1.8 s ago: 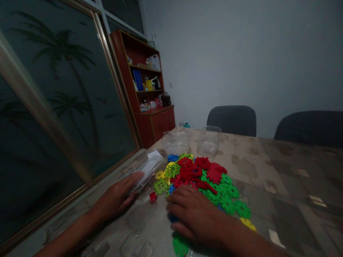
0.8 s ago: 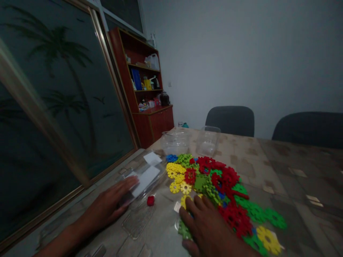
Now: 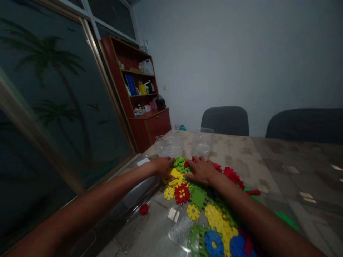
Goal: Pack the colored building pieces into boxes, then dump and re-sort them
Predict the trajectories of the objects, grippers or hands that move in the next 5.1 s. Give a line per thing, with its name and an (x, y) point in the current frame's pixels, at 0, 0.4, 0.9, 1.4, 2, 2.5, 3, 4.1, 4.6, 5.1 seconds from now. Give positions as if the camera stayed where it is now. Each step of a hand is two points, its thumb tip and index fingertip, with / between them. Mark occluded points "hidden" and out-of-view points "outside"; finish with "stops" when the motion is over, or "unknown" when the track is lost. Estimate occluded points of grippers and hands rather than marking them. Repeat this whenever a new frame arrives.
pile of colored building pieces: (212, 207) (219, 210) (231, 224) (236, 220) (236, 220) (236, 220) (241, 212) (239, 229) (252, 230) (250, 231)
small clear bag with white label: (144, 162) (144, 162) (144, 162) (163, 170) (168, 172) (166, 166) (165, 164) (166, 172) stops
left hand: (172, 179)/(176, 162) (184, 187)/(188, 167) (199, 209)/(212, 177) (160, 193)/(168, 177) (164, 185)/(165, 186) (163, 176)/(165, 179) (160, 177)/(163, 177) (145, 247)/(157, 222) outside/(175, 227) outside/(187, 227)
right hand: (184, 175)/(186, 162) (198, 183)/(196, 170) (239, 198)/(234, 188) (180, 186)/(180, 182) (181, 184)/(181, 178) (186, 180)/(189, 184) (161, 191)/(161, 177) (208, 196)/(205, 191) (304, 189)/(291, 176) (281, 206)/(268, 189)

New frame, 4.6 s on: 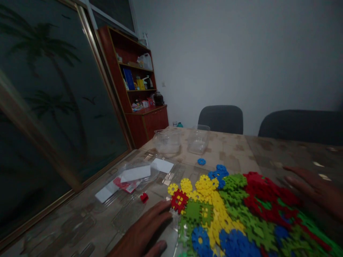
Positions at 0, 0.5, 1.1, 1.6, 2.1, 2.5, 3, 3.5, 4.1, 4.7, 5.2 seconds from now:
pile of colored building pieces: (238, 214) (237, 215) (238, 215) (230, 214) (237, 226) (226, 218) (224, 219) (220, 213) (222, 217) (217, 219) (215, 219)
left hand: (159, 245)/(170, 213) (171, 253)/(181, 212) outside/(200, 221) outside/(210, 206) outside/(226, 228) (197, 229)/(207, 195) outside/(199, 202) (210, 172)/(209, 163) (195, 244)/(208, 196) (172, 228)/(180, 200) (187, 246)/(188, 201)
right hand: (288, 181)/(278, 170) (266, 195)/(256, 181) (244, 170)/(239, 166) outside/(235, 205) outside/(266, 242) (228, 210)/(227, 180) (263, 228)/(258, 203) (212, 163)/(210, 160) outside/(252, 224) (256, 218)/(247, 188) outside/(259, 216)

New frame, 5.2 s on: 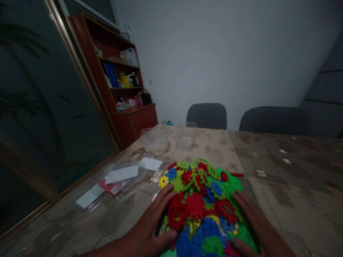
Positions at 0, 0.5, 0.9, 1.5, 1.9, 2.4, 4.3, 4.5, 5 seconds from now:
pile of colored building pieces: (199, 207) (197, 203) (196, 198) (201, 206) (202, 204) (204, 210) (204, 204) (204, 205) (215, 208)
left hand: (174, 235)/(175, 194) (183, 245)/(187, 200) (196, 208)/(199, 182) (199, 178)/(204, 171) (192, 161)/(193, 154) (207, 171)/(208, 167) (179, 172)/(187, 167) (168, 152)/(173, 145) (154, 137)/(159, 134)
right hand: (236, 239)/(236, 199) (218, 243)/(212, 210) (210, 223)/(202, 191) (223, 178)/(218, 170) (214, 162)/(210, 157) (219, 171)/(212, 169) unknown

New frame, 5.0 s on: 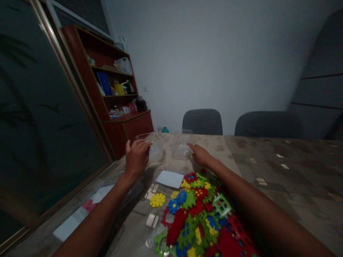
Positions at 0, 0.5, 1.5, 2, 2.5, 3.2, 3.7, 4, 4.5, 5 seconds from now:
pile of colored building pieces: (201, 218) (201, 218) (201, 218) (201, 218) (201, 218) (201, 218) (201, 218) (201, 218) (215, 231) (198, 221)
clear plastic box: (151, 145) (153, 136) (198, 147) (242, 168) (320, 153) (324, 179) (328, 184) (320, 183) (328, 186) (328, 186)
clear plastic box: (183, 143) (181, 145) (258, 158) (267, 163) (267, 163) (276, 173) (274, 176) (268, 174) (262, 174) (262, 174)
left hand: (148, 148)/(153, 144) (152, 146)/(156, 145) (183, 160)/(186, 162) (218, 170)/(221, 175) (238, 178)/(251, 172) (262, 182)/(260, 176) (254, 183)/(259, 182) (247, 181)/(253, 180) (213, 180)/(216, 171) (187, 190)/(193, 182)
right hand: (187, 156)/(187, 150) (184, 156)/(184, 151) (248, 165)/(252, 169) (272, 167)/(262, 149) outside/(341, 169) (342, 190)/(342, 193) outside (342, 197)/(338, 199) (262, 221)/(254, 197) (215, 202)/(214, 189)

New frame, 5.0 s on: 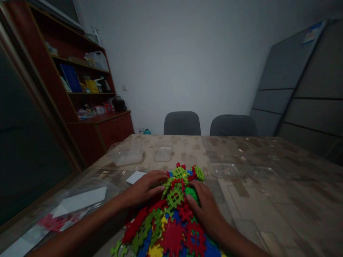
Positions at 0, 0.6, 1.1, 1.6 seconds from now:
clear plastic box: (127, 152) (127, 149) (136, 144) (209, 185)
left hand: (164, 187)/(170, 180) (130, 158)/(133, 154) (132, 150)/(136, 149) (202, 171)/(207, 170)
right hand: (189, 195)/(189, 184) (187, 173)/(184, 169) (188, 180)/(185, 174) (202, 228)/(196, 211)

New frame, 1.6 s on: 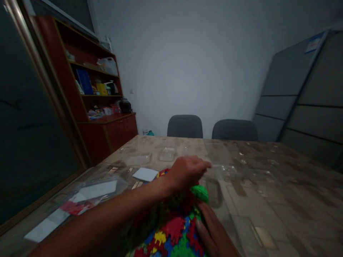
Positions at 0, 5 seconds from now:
clear plastic box: (208, 180) (245, 193)
clear plastic box: (139, 157) outside
left hand: (202, 169)/(207, 168) (264, 255)/(269, 247)
right hand: (202, 220)/(197, 206) (325, 226)/(338, 243)

